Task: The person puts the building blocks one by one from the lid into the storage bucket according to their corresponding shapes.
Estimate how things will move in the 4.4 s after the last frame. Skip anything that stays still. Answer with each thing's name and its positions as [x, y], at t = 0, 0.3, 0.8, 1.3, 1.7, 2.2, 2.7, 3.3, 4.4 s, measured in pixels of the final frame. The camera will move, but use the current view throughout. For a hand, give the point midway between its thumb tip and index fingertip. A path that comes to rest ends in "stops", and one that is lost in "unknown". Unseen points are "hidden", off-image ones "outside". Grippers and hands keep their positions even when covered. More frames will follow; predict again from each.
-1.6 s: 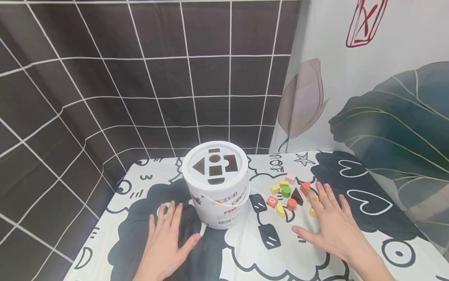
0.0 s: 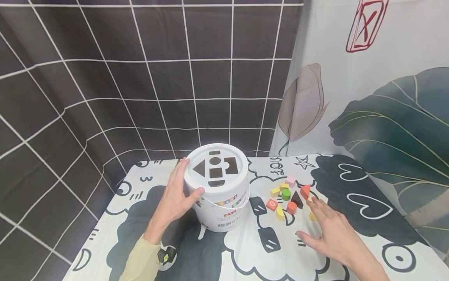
yellow arch block: [314, 209] [314, 209] [314, 209] [314, 209] [314, 209] [314, 209] [315, 207] [315, 207] [306, 197]
right hand: [305, 218] [310, 216] [322, 210] [325, 209] [322, 210] [319, 209] [319, 210] [319, 211] [312, 198]

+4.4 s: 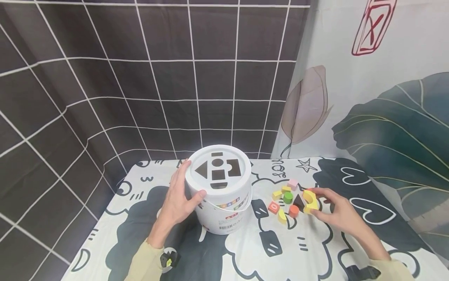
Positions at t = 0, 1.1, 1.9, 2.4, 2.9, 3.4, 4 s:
yellow arch block: [311, 201] [278, 172] [249, 161] [240, 159] [235, 162] hidden hidden
right hand: [314, 202] [282, 173] [252, 161] [243, 158] [238, 161] [240, 162] [276, 163]

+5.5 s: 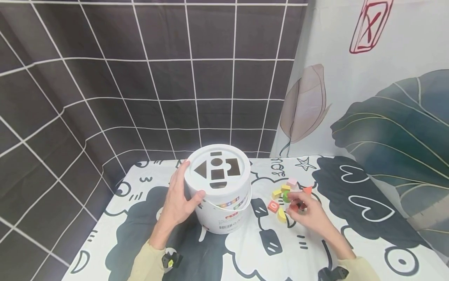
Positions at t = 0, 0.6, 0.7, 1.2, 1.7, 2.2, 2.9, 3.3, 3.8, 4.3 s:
right hand: [292, 205] [290, 211] [290, 211] [289, 213] [286, 214] [286, 215] [286, 216] [286, 216] [287, 215] [288, 209]

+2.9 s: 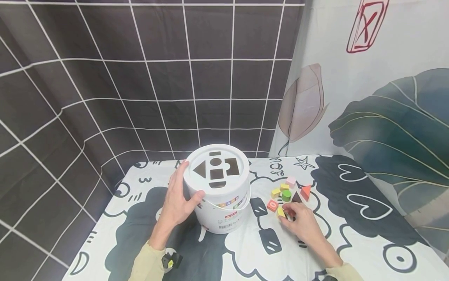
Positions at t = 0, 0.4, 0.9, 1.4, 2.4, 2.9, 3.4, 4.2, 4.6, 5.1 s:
yellow semicircle block: [281, 212] [281, 212] [282, 212] [281, 207] [263, 180] [244, 172] [225, 175] hidden hidden hidden
right hand: [285, 215] [285, 215] [286, 214] [287, 208] [270, 180] [250, 171] [230, 173] [228, 177] [261, 169] [290, 183]

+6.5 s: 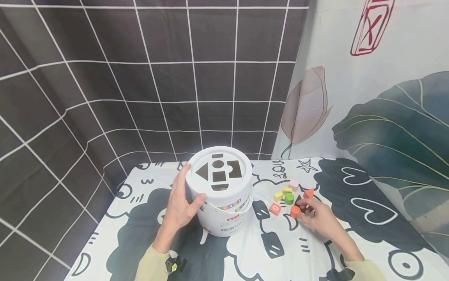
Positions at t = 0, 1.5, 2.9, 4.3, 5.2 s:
orange cylinder block: [295, 211] [295, 209] [258, 161] [219, 161] hidden
right hand: [301, 213] [299, 210] [263, 162] [223, 160] [259, 162]

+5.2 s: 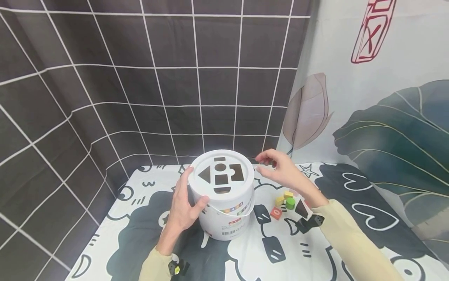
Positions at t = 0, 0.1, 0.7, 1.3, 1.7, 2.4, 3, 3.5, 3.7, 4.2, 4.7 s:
red-orange cube with white marking: [276, 213] [276, 213] [276, 213] [276, 213] [276, 213] [276, 213] [277, 213] [275, 210] [277, 205] [278, 182] [257, 170]
right hand: [261, 166] [264, 169] [278, 187] [283, 208] [282, 213] [282, 215] [282, 216] [282, 212] [283, 208] [284, 183] [262, 172]

